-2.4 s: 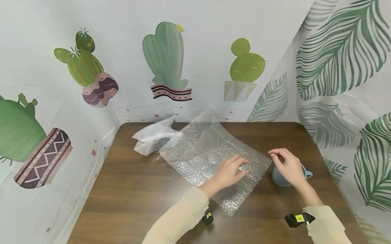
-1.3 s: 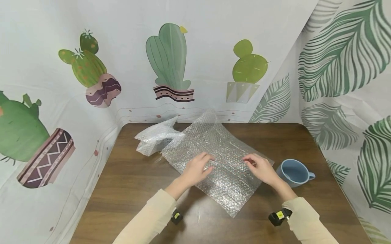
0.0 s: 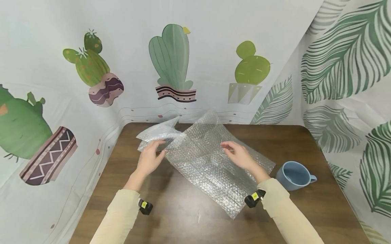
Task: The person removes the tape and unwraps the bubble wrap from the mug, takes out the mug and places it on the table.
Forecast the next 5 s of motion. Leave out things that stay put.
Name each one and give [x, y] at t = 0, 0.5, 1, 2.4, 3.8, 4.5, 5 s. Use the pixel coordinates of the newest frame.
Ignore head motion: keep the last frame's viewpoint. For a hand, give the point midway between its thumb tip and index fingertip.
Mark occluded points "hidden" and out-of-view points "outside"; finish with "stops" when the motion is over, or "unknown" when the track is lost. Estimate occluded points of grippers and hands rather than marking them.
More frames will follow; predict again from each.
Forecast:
flat bubble wrap sheet: [218, 161] [218, 161] [218, 161] [218, 161] [222, 155] [223, 159] [224, 163]
left hand: [166, 146] [149, 142] [144, 140] [143, 139] [151, 140] stops
right hand: [224, 147] [213, 139] [202, 133] [177, 128] [171, 138] stops

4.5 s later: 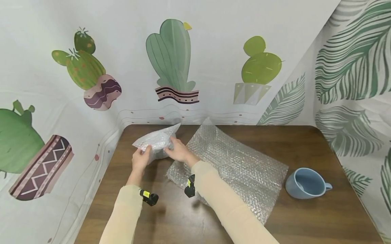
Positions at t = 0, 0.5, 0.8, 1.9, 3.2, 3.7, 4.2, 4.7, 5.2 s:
bubble-wrapped mug: [158, 142] [159, 143] [159, 143] [159, 140] [196, 148] [212, 154] [220, 159] [222, 160] [223, 161]
flat bubble wrap sheet: [229, 167] [231, 171] [231, 171] [231, 172] [229, 184] stops
right hand: [169, 142] [172, 143] [171, 143] [171, 139] [207, 148] [222, 155] [232, 159] [235, 162] [235, 162]

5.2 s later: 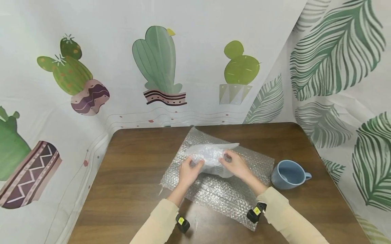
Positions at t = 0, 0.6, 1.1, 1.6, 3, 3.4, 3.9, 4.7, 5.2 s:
left hand: [200, 159] [201, 158] [203, 162] [204, 163] [191, 162] [184, 156] [195, 151] [206, 153] [205, 153]
right hand: [223, 159] [223, 158] [223, 153] [223, 151] [228, 151] [231, 151] [228, 157] [222, 167] [222, 166]

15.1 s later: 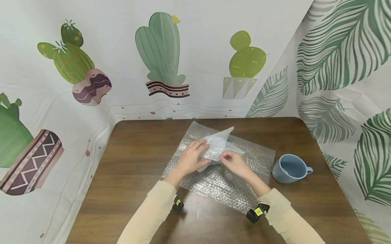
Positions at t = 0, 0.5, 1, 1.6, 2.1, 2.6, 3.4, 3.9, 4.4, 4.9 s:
left hand: [211, 153] [210, 152] [210, 149] [208, 145] [206, 141] [202, 137] [191, 129] [190, 126] [189, 123] [190, 123]

